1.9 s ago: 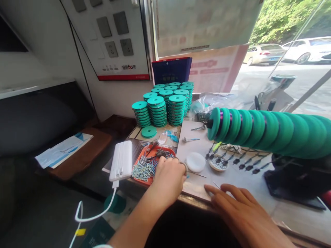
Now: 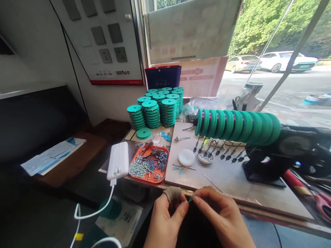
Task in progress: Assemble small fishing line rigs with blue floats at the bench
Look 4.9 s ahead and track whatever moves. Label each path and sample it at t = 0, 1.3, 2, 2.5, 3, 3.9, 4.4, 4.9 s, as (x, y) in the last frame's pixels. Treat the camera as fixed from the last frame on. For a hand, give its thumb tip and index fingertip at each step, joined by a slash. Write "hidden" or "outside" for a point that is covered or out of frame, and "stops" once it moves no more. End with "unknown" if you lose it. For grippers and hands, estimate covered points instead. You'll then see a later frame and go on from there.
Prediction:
bunch of small blue float tubes: (190, 199) (203, 228) (203, 226) (193, 219) hidden hidden (175, 225) (148, 215)
left hand: (188, 199)/(187, 199) (200, 226)/(194, 222) (202, 231)/(199, 223) (190, 218)/(189, 219) (195, 240)/(184, 210) unknown
right hand: (194, 197)/(193, 202) (206, 225)/(205, 228) (209, 223)/(208, 231) outside (190, 236)/(193, 241) (299, 190)/(293, 191) (159, 151)/(159, 151) (156, 151)/(158, 150)

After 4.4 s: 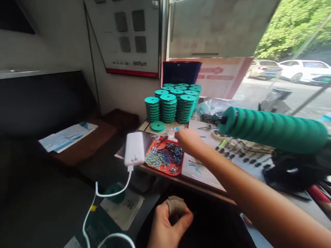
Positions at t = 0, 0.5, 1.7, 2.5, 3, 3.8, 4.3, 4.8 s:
red and silver lighter: (161, 140) (161, 140) (159, 218) (160, 215) (166, 207) (172, 207) (225, 190) (208, 170)
bunch of small blue float tubes: (194, 213) (166, 200) (152, 216) (153, 214) hidden hidden hidden (199, 167)
left hand: (192, 214)/(191, 217) (165, 200)/(163, 207) (152, 219)/(150, 222) (152, 217)/(150, 221) (154, 219)/(152, 223) (156, 216)/(154, 219) (178, 180)/(182, 180) (197, 170)/(195, 167)
right hand: (176, 142)/(176, 143) (169, 143)/(171, 143) (155, 201)/(155, 226) (159, 199)/(158, 225) (152, 216)/(152, 223) (155, 211)/(157, 219) (214, 188)/(209, 187) (212, 174)/(204, 168)

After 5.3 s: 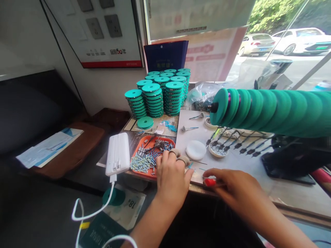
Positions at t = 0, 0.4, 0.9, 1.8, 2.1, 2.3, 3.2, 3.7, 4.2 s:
red and silver lighter: (210, 182) (221, 183) (204, 163) (204, 155) (204, 155) (205, 167) (197, 175) (195, 171) (192, 171)
bunch of small blue float tubes: (190, 165) (187, 166) (183, 168) (183, 165) (182, 163) (181, 171) (174, 183) (177, 188) (176, 190)
left hand: (190, 169)/(188, 165) (187, 165)/(190, 166) (186, 167)/(176, 159) (182, 165)/(181, 163) (188, 165)/(186, 167) (189, 174)/(188, 178) (181, 184)/(182, 186) (188, 198)/(188, 197) (187, 196)/(186, 197)
right hand: (214, 185)/(202, 178) (216, 182)/(206, 178) (185, 169)/(184, 168) (184, 159)/(185, 164) (182, 161)/(183, 166) (182, 170)/(184, 174) (174, 180)/(174, 181) (176, 182)/(179, 185) (175, 181)/(177, 184)

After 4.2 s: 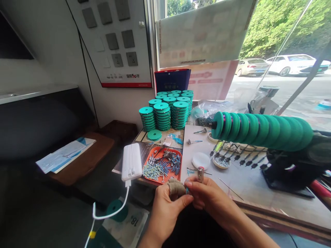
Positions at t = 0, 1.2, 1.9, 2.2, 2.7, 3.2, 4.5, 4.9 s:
red and silver lighter: (201, 175) (201, 169) (191, 191) (182, 202) (179, 206) (179, 206) (171, 208) (173, 209)
bunch of small blue float tubes: (187, 190) (187, 180) (175, 197) (166, 210) (160, 211) (158, 211) hidden hidden
left hand: (197, 195)/(196, 196) (197, 183)/(196, 188) (180, 203)/(181, 206) (169, 218)/(171, 222) (163, 215)/(166, 219) (160, 214)/(159, 216) (164, 222)/(165, 222) (162, 222)/(163, 226)
right hand: (186, 182)/(188, 186) (187, 175)/(188, 181) (173, 196)/(175, 203) (163, 210)/(167, 215) (159, 212)/(162, 217) (158, 212)/(163, 217) (157, 221)/(160, 222) (156, 220)/(160, 219)

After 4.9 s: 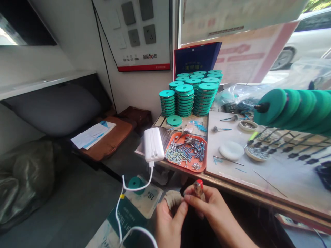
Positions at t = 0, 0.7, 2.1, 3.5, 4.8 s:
red and silver lighter: (199, 189) (188, 205) (182, 205) (181, 204) (180, 203)
bunch of small blue float tubes: hidden (175, 203) (173, 202) (176, 206) (179, 211)
left hand: (188, 199)/(188, 203) (174, 203)/(172, 209) (172, 204)/(171, 205) (177, 208)/(177, 211) (180, 214)/(179, 218)
right hand: (182, 197)/(184, 197) (183, 188)/(190, 214) (178, 189)/(188, 217) (177, 190)/(182, 217) (176, 191)/(182, 213)

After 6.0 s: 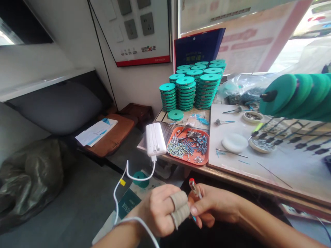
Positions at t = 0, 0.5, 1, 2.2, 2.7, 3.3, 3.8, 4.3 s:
red and silver lighter: (194, 188) (194, 187) (203, 184) (203, 186) (203, 185) (198, 183) (201, 186) (189, 191)
bunch of small blue float tubes: (194, 217) (191, 211) (187, 190) (182, 184) (183, 185) (183, 186) (182, 186) (180, 188)
left hand: (187, 209)/(198, 211) (186, 204)/(197, 206) (194, 195)/(192, 197) (184, 189)/(185, 191) (184, 190)/(187, 191) (195, 193)/(193, 190) (186, 191)/(185, 195) (180, 191)/(179, 197)
right hand: (192, 213)/(197, 220) (190, 208)/(196, 207) (186, 191)/(188, 194) (184, 188)/(185, 192) (184, 187)/(185, 193) (183, 188)/(187, 192) (184, 189)/(186, 191) (190, 179)/(188, 200)

